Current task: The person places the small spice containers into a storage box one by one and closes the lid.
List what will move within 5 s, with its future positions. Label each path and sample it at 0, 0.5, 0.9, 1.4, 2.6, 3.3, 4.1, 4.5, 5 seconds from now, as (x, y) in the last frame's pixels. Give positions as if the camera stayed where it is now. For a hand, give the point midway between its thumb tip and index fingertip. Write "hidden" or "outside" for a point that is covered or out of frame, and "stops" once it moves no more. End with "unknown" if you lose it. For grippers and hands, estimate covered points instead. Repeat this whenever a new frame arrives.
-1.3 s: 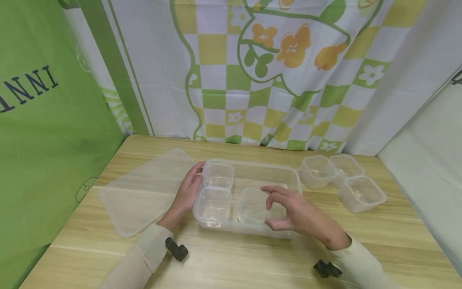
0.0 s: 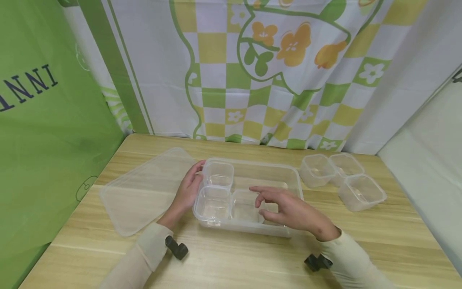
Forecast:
right hand: (262, 209) (259, 206) (265, 199) (281, 195) (347, 184) (368, 193) (365, 198) stops

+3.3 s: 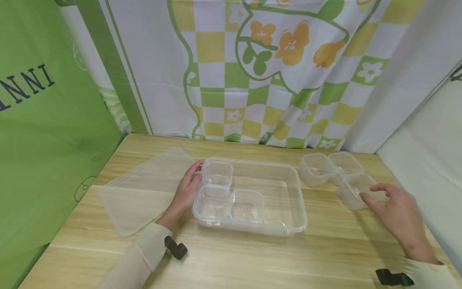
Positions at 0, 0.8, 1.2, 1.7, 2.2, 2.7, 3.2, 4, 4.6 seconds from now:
small clear plastic container: (359, 191) (359, 191) (359, 191) (359, 191) (358, 192) (359, 192) (356, 186) (346, 179) (327, 173)
right hand: (366, 191) (364, 196) (363, 198) (364, 200) (365, 200) (367, 200) (364, 196) (355, 192) (341, 187)

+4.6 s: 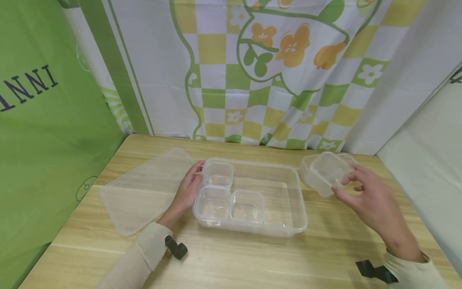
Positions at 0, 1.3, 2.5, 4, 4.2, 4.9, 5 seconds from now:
small clear plastic container: (327, 173) (297, 169) (271, 171) (248, 177) stops
right hand: (341, 188) (311, 183) (285, 182) (264, 186) stops

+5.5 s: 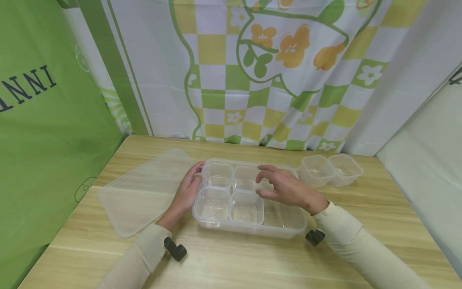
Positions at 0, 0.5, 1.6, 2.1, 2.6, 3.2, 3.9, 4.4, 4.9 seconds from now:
right hand: (260, 186) (261, 185) (292, 164) (314, 169) (321, 173) (321, 172) (320, 178) stops

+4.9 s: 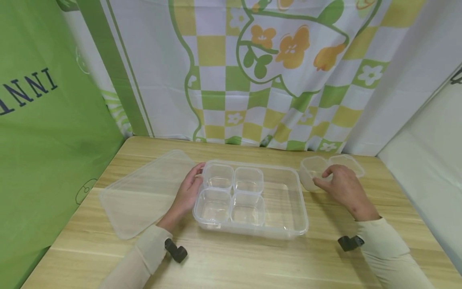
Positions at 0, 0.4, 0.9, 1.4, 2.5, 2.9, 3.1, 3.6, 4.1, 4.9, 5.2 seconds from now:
small clear plastic container: (315, 173) (315, 174) (315, 173) (315, 171) (314, 165) (306, 166) (301, 169) (290, 173) (289, 173) (284, 177) (282, 179)
right hand: (320, 179) (321, 179) (322, 177) (324, 175) (327, 174) (322, 178) (318, 180) (308, 183) (306, 183) (302, 185) (299, 187)

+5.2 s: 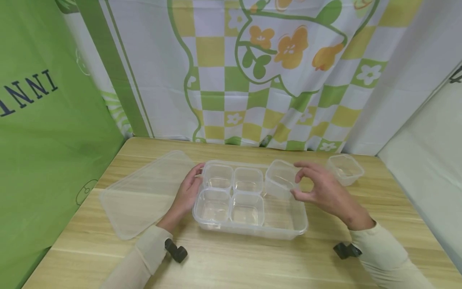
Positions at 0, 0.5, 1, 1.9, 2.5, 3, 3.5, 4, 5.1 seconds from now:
right hand: (299, 186) (298, 188) (296, 191) (296, 192) (296, 193) (296, 191) (296, 187) (310, 176) (343, 167)

